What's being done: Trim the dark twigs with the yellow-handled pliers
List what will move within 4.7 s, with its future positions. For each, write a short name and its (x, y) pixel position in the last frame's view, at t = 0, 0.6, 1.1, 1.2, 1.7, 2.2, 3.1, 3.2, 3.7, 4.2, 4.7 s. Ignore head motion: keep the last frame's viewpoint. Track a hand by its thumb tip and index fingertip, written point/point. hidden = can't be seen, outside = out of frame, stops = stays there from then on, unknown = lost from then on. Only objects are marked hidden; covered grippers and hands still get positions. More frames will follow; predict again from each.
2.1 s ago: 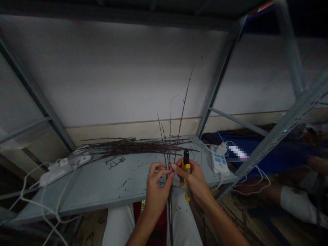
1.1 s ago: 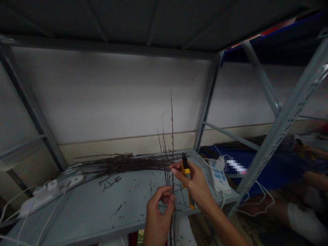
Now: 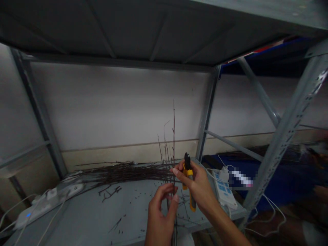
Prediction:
yellow-handled pliers: (189, 174) (194, 165) (194, 157) (194, 157) (190, 159) (195, 144) (196, 142) (196, 142) (191, 154) (192, 152) (200, 152)
bunch of dark twigs: (173, 180) (175, 172) (174, 172) (173, 172) (170, 172) (170, 169) (169, 165) (169, 165) (167, 163) (162, 188) (163, 166)
left hand: (176, 195)/(175, 187) (178, 176)/(175, 164) (176, 174)/(175, 163) (174, 174)/(175, 164) (170, 174)/(172, 164) (170, 174)/(171, 164) (175, 159)/(177, 156) (174, 160)/(178, 157) (170, 157)/(173, 156) (155, 163)/(146, 158) (163, 161)/(165, 155)
right hand: (175, 169)/(181, 171) (189, 163)/(186, 159) (197, 159)/(192, 157) (197, 160)/(191, 158) (193, 161)/(188, 162) (181, 142)/(181, 141) (195, 143)/(192, 138) (195, 145)/(192, 140) (183, 153)/(184, 154) (177, 144)/(180, 153) (189, 148)/(193, 142)

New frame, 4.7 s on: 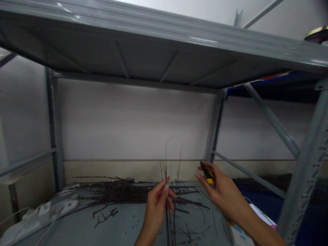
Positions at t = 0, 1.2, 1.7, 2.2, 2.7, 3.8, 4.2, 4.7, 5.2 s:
yellow-handled pliers: (210, 180) (191, 190) (190, 191) (187, 183) (187, 178) (163, 196) (167, 202) (191, 183) (193, 152)
bunch of dark twigs: (167, 191) (163, 209) (161, 205) (162, 205) (159, 209) (155, 200) (161, 194) (161, 186) (169, 187)
left hand: (168, 186)/(170, 178) (170, 201)/(173, 193) (167, 201)/(166, 186) (166, 202)/(168, 189) (165, 204)/(167, 191) (140, 183)/(140, 171) (169, 176)/(169, 176) (167, 174)/(167, 176) (174, 179)/(177, 184)
right hand: (198, 174)/(201, 166) (192, 190)/(191, 194) (177, 189)/(184, 192) (176, 185)/(185, 190) (175, 179)/(184, 179) (150, 191)/(154, 209) (153, 201)/(158, 216) (177, 180)/(182, 185) (182, 162)/(189, 153)

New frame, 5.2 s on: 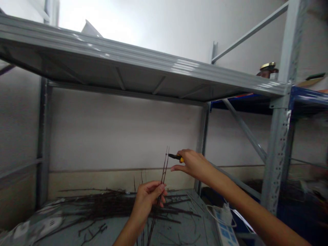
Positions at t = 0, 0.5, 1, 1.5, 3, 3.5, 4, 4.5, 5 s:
yellow-handled pliers: (181, 159) (180, 158) (179, 158) (175, 160) (169, 158) (165, 158) stops
bunch of dark twigs: (160, 193) (159, 193) (159, 195) (158, 194) (147, 192) stops
left hand: (164, 185)/(167, 190) (164, 186)/(167, 192) (165, 189)/(168, 195) (164, 189)/(165, 194) (151, 183)/(154, 187) (150, 182)/(153, 185) (151, 182)/(154, 187) (151, 183)/(153, 188) (151, 185)/(154, 191)
right hand: (172, 169)/(179, 160) (171, 167)/(177, 159) (171, 159)/(179, 158) (171, 160)/(171, 160) (164, 157)/(166, 164) (157, 161)/(163, 167) (157, 158)/(163, 163) stops

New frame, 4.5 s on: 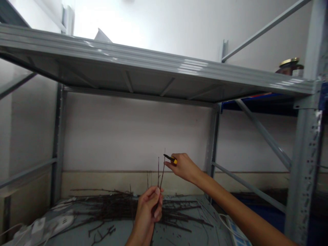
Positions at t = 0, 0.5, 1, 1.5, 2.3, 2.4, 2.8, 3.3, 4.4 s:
yellow-handled pliers: (175, 161) (174, 162) (179, 166) (162, 202) (176, 220) (176, 221) (175, 225) (176, 231) (184, 226)
bunch of dark twigs: (158, 194) (159, 195) (155, 193) (152, 208) (153, 202) (153, 202) (152, 208) (151, 212) (151, 214)
left hand: (160, 188)/(163, 193) (161, 190)/(164, 196) (157, 186)/(158, 191) (152, 191)/(153, 189) (160, 189)/(154, 189) (160, 190)/(154, 189) (158, 192)/(154, 189) (157, 194)/(156, 188) (151, 187)/(145, 170)
right hand: (165, 162)/(172, 166) (166, 160)/(172, 167) (168, 162)/(169, 173) (149, 208)/(152, 210) (158, 216)/(160, 218) (158, 216)/(160, 219) (157, 224)/(160, 224) (157, 228)/(159, 230) (170, 215)/(172, 227)

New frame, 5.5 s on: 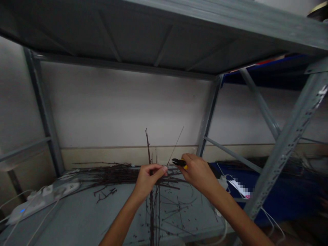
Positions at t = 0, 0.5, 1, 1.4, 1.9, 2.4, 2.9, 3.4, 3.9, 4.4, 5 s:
yellow-handled pliers: (185, 165) (181, 160) (174, 158) (166, 166) (162, 169) (163, 177) (173, 172) (187, 137) (184, 134) (181, 135) (173, 144)
bunch of dark twigs: (152, 180) (149, 179) (146, 181) (136, 177) (137, 175) (148, 163) (153, 158) (156, 161) (157, 162) (157, 164) (155, 169)
left hand: (167, 168)/(167, 175) (164, 168)/(164, 175) (157, 167)/(158, 174) (133, 161)/(135, 168) (137, 156)/(141, 161) (154, 150)/(155, 152) (161, 147)/(160, 149) (166, 152)/(165, 153) (167, 154)/(166, 155) (167, 156)/(166, 158) (160, 150)/(160, 151)
right hand: (181, 164)/(183, 165) (179, 159)/(179, 159) (168, 156)/(173, 163) (157, 170)/(162, 169) (152, 166)/(154, 174) (151, 171)/(153, 181) (162, 166)/(162, 172) (178, 137)/(183, 137) (176, 136)/(182, 136) (172, 134)/(179, 138) (159, 150)/(161, 146)

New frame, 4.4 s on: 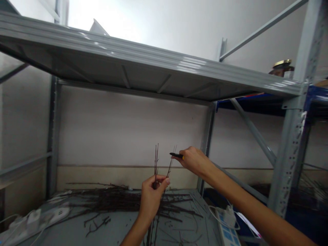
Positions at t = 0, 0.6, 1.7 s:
yellow-handled pliers: (182, 157) (175, 166) (179, 175)
bunch of dark twigs: (158, 187) (157, 194) (156, 194)
left hand: (168, 179)/(167, 181) (162, 172)/(162, 173) (165, 178)/(162, 179)
right hand: (173, 156)/(180, 160) (161, 173)/(163, 168) (174, 178)/(175, 175)

